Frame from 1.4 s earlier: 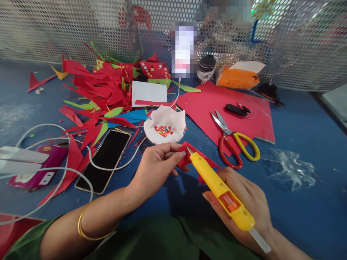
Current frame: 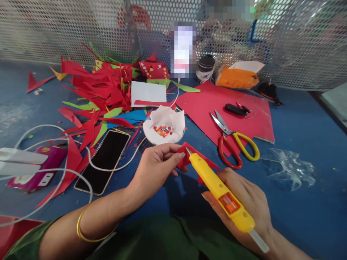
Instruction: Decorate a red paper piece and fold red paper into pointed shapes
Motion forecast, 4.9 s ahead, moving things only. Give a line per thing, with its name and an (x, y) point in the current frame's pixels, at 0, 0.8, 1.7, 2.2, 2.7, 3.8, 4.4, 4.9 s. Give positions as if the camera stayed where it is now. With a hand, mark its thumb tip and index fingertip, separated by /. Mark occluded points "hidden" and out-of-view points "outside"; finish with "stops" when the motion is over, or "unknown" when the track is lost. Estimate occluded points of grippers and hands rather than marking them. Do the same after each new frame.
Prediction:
yellow hot glue gun: (221, 191) (221, 191) (221, 193) (220, 192) hidden (295, 165) (300, 171) (300, 171)
notched red paper piece: (196, 155) (196, 155) (196, 154) (195, 153) (197, 159) (190, 172) (187, 177) (181, 167)
left hand: (187, 154)/(190, 153) (187, 154)/(189, 154) (186, 153)/(188, 153) (186, 152)/(188, 152) (186, 153)/(187, 153) (180, 163)/(182, 164) (175, 166)/(181, 168) (167, 158)/(173, 157)

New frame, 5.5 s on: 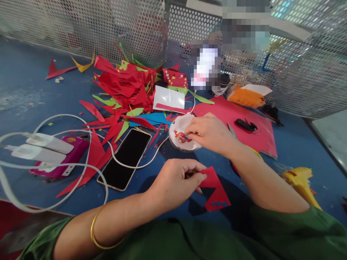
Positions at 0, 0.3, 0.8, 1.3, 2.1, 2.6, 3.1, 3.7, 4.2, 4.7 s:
notched red paper piece: (216, 185) (215, 185) (214, 181) (212, 170) (223, 173) (227, 172) (223, 173) (228, 176) (226, 173) (220, 172)
tiny blue paper square: hidden hidden hidden (217, 139) (221, 166) (221, 165) (217, 167) (219, 165) (222, 165) (218, 168)
left hand: (204, 176)/(213, 179) (204, 176)/(212, 179) (202, 171)/(210, 174) (202, 162)/(203, 163) (215, 161)/(214, 161) (219, 166)/(213, 165) (218, 168)/(215, 169) (219, 166)/(215, 168) (218, 166)/(214, 167) (217, 163)/(212, 161)
right hand: (190, 132)/(186, 137) (190, 134)/(190, 139) (192, 132)/(190, 137) (218, 141)/(214, 139) (225, 165)/(221, 167) (225, 163)/(223, 166) (220, 165)/(218, 169) (227, 161)/(226, 164) (225, 163)/(226, 167) (221, 165)/(222, 171)

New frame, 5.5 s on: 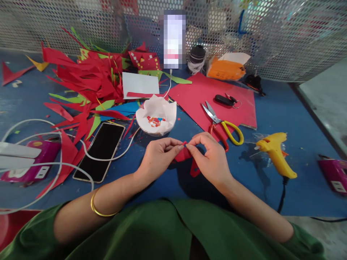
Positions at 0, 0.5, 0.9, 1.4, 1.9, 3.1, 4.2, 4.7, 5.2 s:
notched red paper piece: (187, 154) (193, 154) (192, 156) (192, 156) (191, 155) (188, 152) (187, 153) (188, 153) (196, 146)
right hand: (190, 143)/(191, 148) (193, 140)/(193, 140) (188, 145)/(189, 142) (189, 144)/(191, 142) (191, 144)/(192, 140) (194, 147)/(187, 143) (193, 147)/(188, 144) (194, 144)/(188, 141) (205, 138)/(206, 131)

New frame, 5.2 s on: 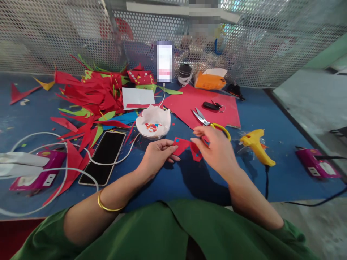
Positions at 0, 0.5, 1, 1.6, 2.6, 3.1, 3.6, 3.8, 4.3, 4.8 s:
yellow hot glue gun: (256, 145) (255, 141) (253, 152) (195, 162) stops
notched red paper piece: (189, 145) (188, 142) (187, 140) (184, 135) stops
tiny blue paper square: (177, 141) (174, 138) (173, 136) (171, 133) stops
left hand: (179, 146)/(178, 148) (177, 142)/(175, 145) (177, 144)/(175, 144) (175, 141)/(175, 140) stops
right hand: (196, 137)/(196, 131) (243, 147)/(257, 152) (233, 159)/(236, 147) (190, 164)/(191, 165) (188, 163)/(193, 167) stops

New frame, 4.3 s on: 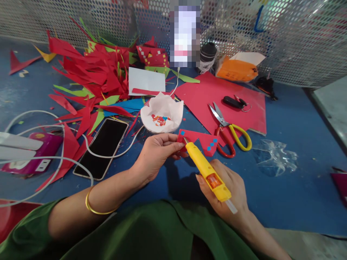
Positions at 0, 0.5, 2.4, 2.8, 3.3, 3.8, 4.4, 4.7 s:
yellow hot glue gun: (208, 172) (207, 173) hidden (280, 148) (282, 154) stops
notched red paper piece: (198, 138) (198, 137) (199, 141) (200, 144) (200, 148) (199, 153) stops
tiny blue paper square: (183, 133) (182, 132) (184, 134) (185, 136) (186, 139) (188, 143) stops
left hand: (188, 144)/(186, 142) (186, 143)/(186, 141) (188, 146)/(184, 143) (188, 148)/(185, 144) (186, 150)/(188, 148) (186, 154)/(189, 152) (184, 156)/(190, 151) (182, 157)/(190, 151)

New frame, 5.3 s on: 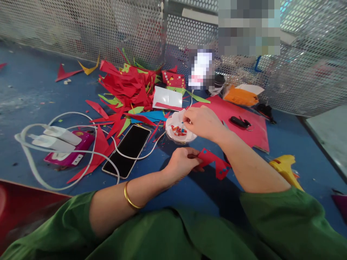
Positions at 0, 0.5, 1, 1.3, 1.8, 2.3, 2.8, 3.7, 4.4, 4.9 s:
tiny blue paper square: hidden (207, 140) (216, 147) (222, 145) (216, 150) (214, 153) (212, 155) stops
left hand: (202, 161)/(205, 159) (204, 160)/(206, 157) (206, 159)/(206, 157) (207, 160)/(206, 158) (209, 157)/(206, 154) (209, 157)/(199, 151) (211, 158)/(208, 158) (212, 156)/(208, 157) (210, 157)/(209, 158) (210, 158)/(200, 151)
right hand: (187, 121)/(185, 125) (210, 139)/(209, 142) (218, 147)/(218, 148) (224, 147)/(222, 146) (218, 151)/(218, 152) (216, 153)/(216, 154) (216, 153)/(216, 154) (214, 153)/(211, 156) (214, 152)/(215, 157) (214, 153)/(214, 157)

